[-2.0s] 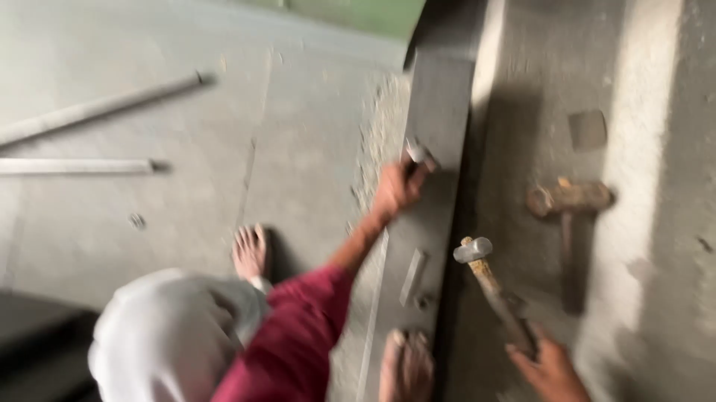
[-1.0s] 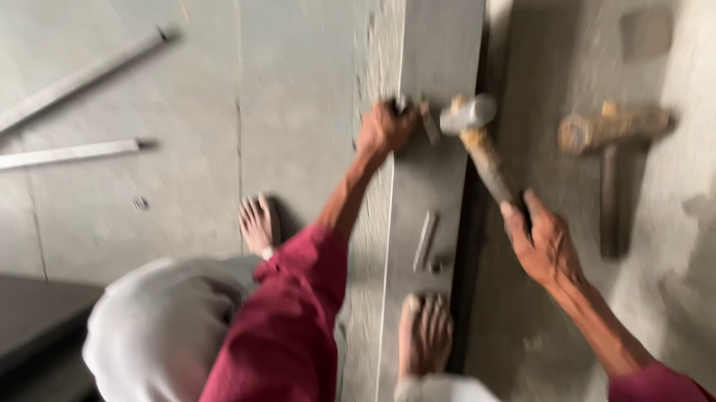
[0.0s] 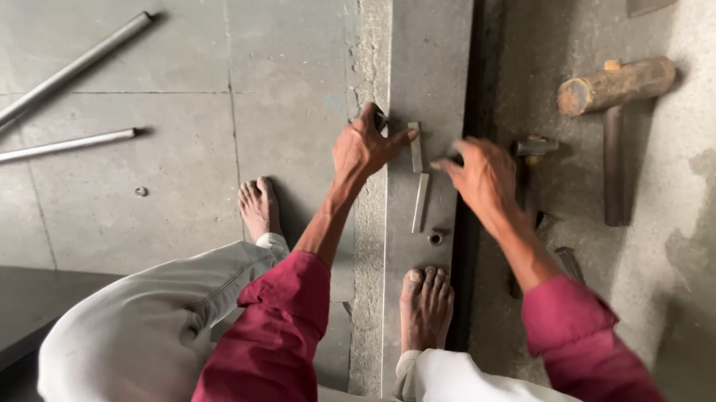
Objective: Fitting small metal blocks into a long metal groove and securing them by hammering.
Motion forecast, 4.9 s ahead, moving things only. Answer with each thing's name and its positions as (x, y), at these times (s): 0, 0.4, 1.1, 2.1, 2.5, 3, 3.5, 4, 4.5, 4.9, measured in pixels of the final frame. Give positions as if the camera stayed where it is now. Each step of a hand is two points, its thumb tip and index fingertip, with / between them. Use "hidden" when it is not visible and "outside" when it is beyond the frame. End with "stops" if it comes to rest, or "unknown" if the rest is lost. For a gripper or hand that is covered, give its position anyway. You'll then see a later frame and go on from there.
small steel hammer with wooden handle: (526, 190) (526, 190) (526, 190) (526, 190) (526, 190) (526, 190) (535, 195) (659, 249) (632, 227) (596, 240)
short steel chisel: (378, 118) (388, 123) (396, 125) (361, 100) (445, 136) (448, 141) (445, 143) (450, 167) (450, 123) (450, 87)
short flat metal strip: (415, 146) (415, 148) (425, 143) (295, 129) stops
longer flat metal strip: (421, 203) (447, 175) (438, 146) (470, 138) stops
left hand: (414, 136)/(381, 127) (420, 146)/(389, 127) (429, 135)/(397, 128) (374, 100)/(381, 99) (464, 149)/(464, 143) (460, 153)/(455, 147) (453, 156)/(451, 144) (449, 171)/(454, 156) (444, 133)/(442, 108) (458, 100)/(452, 85)
right hand: (433, 171)/(459, 171) (438, 184)/(456, 179) (437, 178)/(445, 152) (439, 185)/(461, 140) (509, 200)/(521, 177) (523, 204)/(535, 188) (526, 217)/(554, 192) (589, 255)/(598, 249) (583, 301)/(591, 305) (535, 219)/(537, 211)

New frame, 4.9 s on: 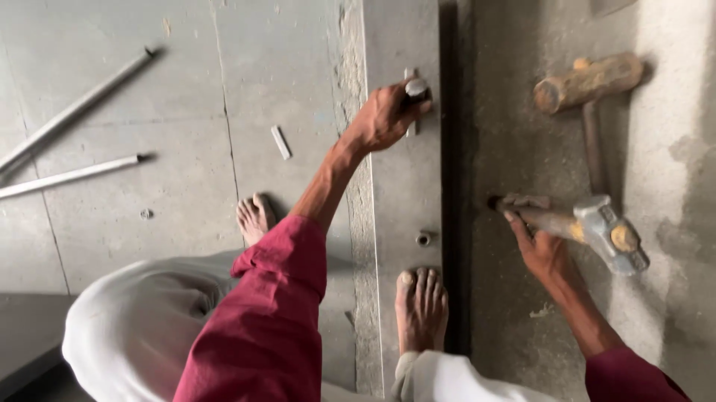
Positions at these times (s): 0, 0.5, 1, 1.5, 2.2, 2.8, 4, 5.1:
small steel hammer with wooden handle: (571, 227) (538, 232) (530, 221) (498, 188) (503, 215) (507, 238) (499, 124) hidden
short steel chisel: (415, 92) (417, 96) (418, 96) (402, 59) (410, 70) (375, 68) (398, 62) (394, 68)
longer flat metal strip: (412, 103) (412, 103) (412, 103) (412, 103) (412, 103) (391, 98) (414, 160) (414, 160)
left hand: (423, 102)/(418, 89) (425, 109)/(425, 94) (425, 107)/(425, 92) (410, 73)/(404, 43) (417, 79)/(416, 66) (394, 59)/(391, 50) (405, 85)/(402, 59) (410, 76)/(395, 50)
right hand: (511, 211)/(513, 203) (493, 218)/(496, 211) (489, 216)/(494, 212) (497, 238)/(508, 238) (533, 221)/(538, 220) (531, 277)/(545, 268) (528, 199)/(553, 163) unknown

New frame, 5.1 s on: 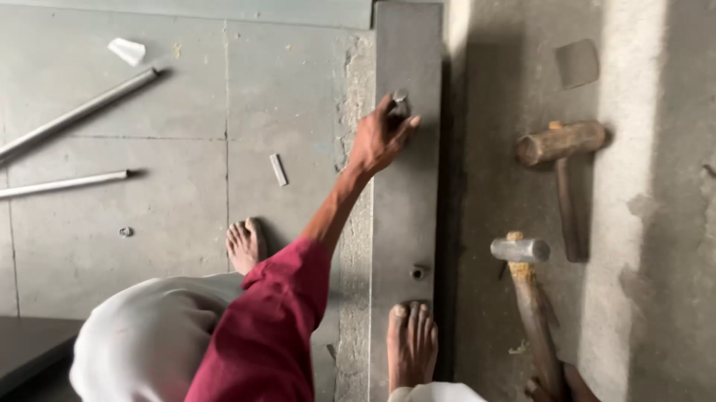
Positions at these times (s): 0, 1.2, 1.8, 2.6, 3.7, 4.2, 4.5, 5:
small steel hammer with wooden handle: hidden (624, 244) (624, 244) (624, 244) hidden (409, 160) (455, 199) (485, 172)
short steel chisel: (399, 103) (588, 259) (591, 251) (589, 184) (285, 153) (324, 94) (360, 149) hidden
short flat metal strip: (279, 170) (279, 170) (279, 170) (279, 170) hidden (351, 104) (386, 160) (401, 158)
left hand: (414, 112)/(401, 87) (587, 299)/(626, 265) (619, 299)/(628, 266) (585, 268)/(603, 189) (288, 154)/(278, 156) (342, 96)/(342, 94) (378, 137)/(375, 135) (405, 158)/(370, 141)

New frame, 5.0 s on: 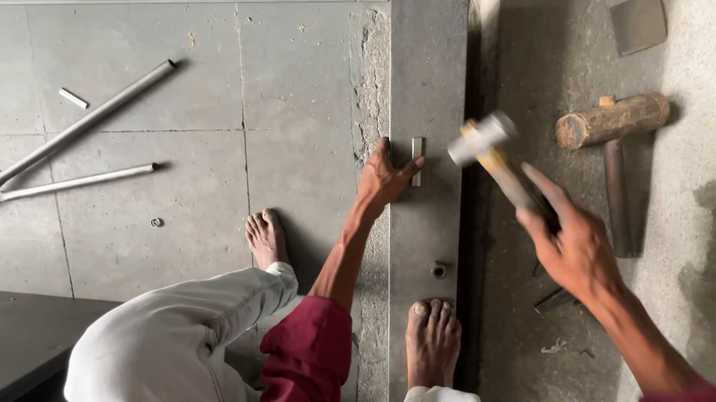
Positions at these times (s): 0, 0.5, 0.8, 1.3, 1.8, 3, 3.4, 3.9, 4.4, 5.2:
small steel hammer with wooden handle: (509, 181) (449, 158) (472, 205) (512, 210) (483, 174) (565, 224) (569, 223) (569, 223) (564, 215) (475, 153)
short flat metal strip: (417, 161) (416, 168) (418, 157) (419, 153) (428, 163) (417, 254) stops
small shiny metal strip: (74, 98) (74, 98) (74, 98) (74, 98) (74, 98) (74, 98) (74, 98) (74, 98) (341, 164) (419, 160)
left hand: (422, 161)/(386, 142) (424, 163)/(393, 148) (424, 139)/(394, 126) (419, 157)/(404, 158) (422, 164)/(385, 151) (421, 224)/(394, 196) (478, 272)/(475, 255) (334, 158)/(324, 161) (349, 153)/(346, 157) (430, 156)/(408, 149)
right hand: (523, 216)/(533, 173) (474, 180)/(458, 155) (483, 217)/(474, 195) (516, 235)/(521, 208) (499, 202)/(501, 169) (596, 247)/(598, 251) outside (555, 239)/(593, 229) (548, 223)/(577, 216) (501, 176)/(495, 144)

